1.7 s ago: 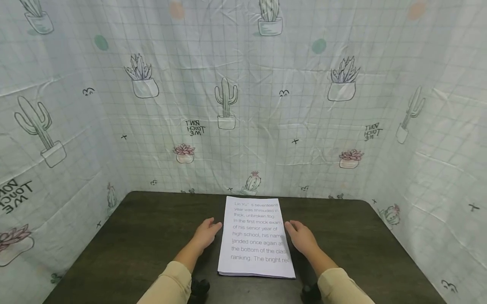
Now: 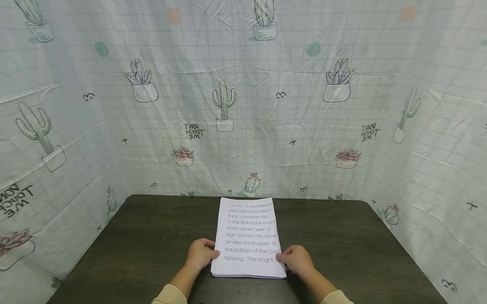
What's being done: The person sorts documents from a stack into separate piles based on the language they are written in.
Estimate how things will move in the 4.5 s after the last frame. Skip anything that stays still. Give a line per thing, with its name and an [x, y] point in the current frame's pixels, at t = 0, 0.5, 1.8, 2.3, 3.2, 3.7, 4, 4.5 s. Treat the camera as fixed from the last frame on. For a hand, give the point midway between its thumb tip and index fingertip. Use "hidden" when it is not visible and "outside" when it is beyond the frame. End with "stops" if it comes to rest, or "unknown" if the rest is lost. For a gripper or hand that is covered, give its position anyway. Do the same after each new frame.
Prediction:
white sheet with English text: [248, 234] [248, 228] [277, 211] [295, 213] [317, 217] [321, 227] [324, 231] [325, 237]
left hand: [226, 248] [225, 246] [251, 227] [269, 229] [294, 234] [299, 240] [302, 244] [304, 248]
right hand: [288, 258] [287, 252] [319, 231] [338, 233] unknown

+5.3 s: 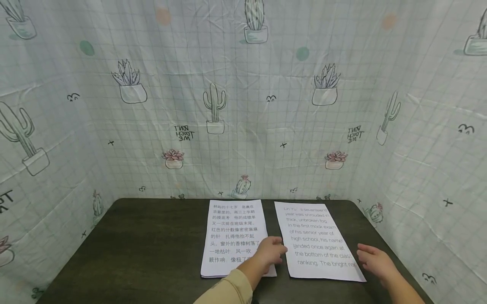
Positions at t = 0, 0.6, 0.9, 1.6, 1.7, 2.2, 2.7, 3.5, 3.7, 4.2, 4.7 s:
left hand: [292, 243] [256, 222] [240, 217] [208, 212] [206, 214] [205, 227] [208, 235] [215, 246] [217, 248] [216, 247] [218, 241]
right hand: [364, 248] [344, 229] [330, 224] [298, 218] [294, 219] [284, 227] [281, 234] [279, 244] stops

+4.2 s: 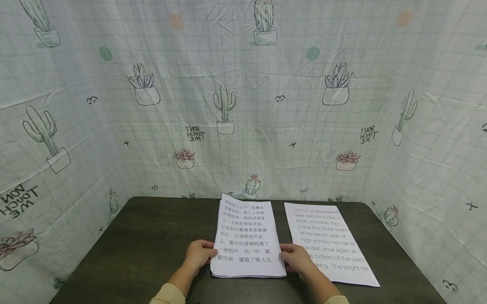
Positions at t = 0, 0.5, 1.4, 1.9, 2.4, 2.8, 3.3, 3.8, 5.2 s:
white sheet with large Chinese text: [247, 236] [248, 230] [241, 216] [222, 213] [204, 213] [192, 213] [180, 215] [175, 222] [176, 236]
left hand: [225, 248] [227, 242] [218, 233] [198, 230] [179, 231] [166, 232] [153, 234] [148, 240] [145, 246]
right hand: [287, 249] [289, 248] [283, 234] [264, 230] [245, 228] [232, 227] [219, 229] [213, 234] [209, 247]

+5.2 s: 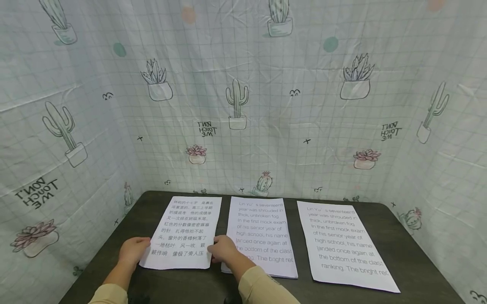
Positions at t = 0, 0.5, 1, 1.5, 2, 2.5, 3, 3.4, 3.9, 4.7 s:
left hand: [157, 239] [159, 235] [183, 228] [214, 223] [236, 221] [238, 225] [233, 234] [234, 239] [237, 243] [236, 242]
right hand: [220, 243] [222, 237] [237, 228] [257, 223] [276, 220] [295, 226] [303, 238] [303, 245] [299, 251] [298, 251]

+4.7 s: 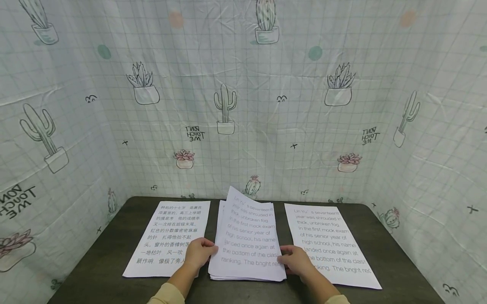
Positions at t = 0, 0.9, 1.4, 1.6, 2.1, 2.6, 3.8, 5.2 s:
white sheet with English text: [247, 235] [250, 225] [262, 218] [271, 218] [298, 222] [316, 229] [324, 242] [325, 243]
left hand: [225, 246] [230, 237] [239, 234] [248, 233] [273, 235] [291, 239] [303, 250] [226, 222]
right hand: [287, 253] [290, 246] [302, 238] [312, 238] [341, 241] [360, 249] [373, 257] [308, 230]

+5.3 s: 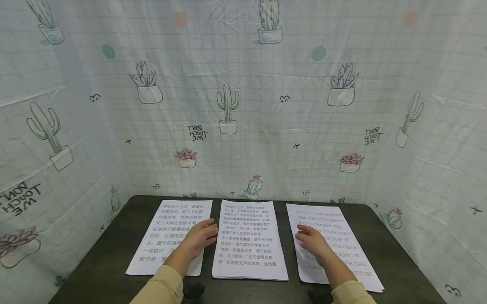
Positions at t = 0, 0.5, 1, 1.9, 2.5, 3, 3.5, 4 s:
white sheet with dense small Chinese text: [249, 236] [249, 236] [249, 237] [251, 235] [251, 229] [248, 225] [229, 214] [201, 208]
left hand: [225, 222] [223, 236] [226, 247] [229, 243] [232, 233] [225, 228] [208, 221] [178, 220]
right hand: [305, 229] [291, 239] [290, 250] [288, 253] [290, 244] [287, 233] [272, 222] [244, 223]

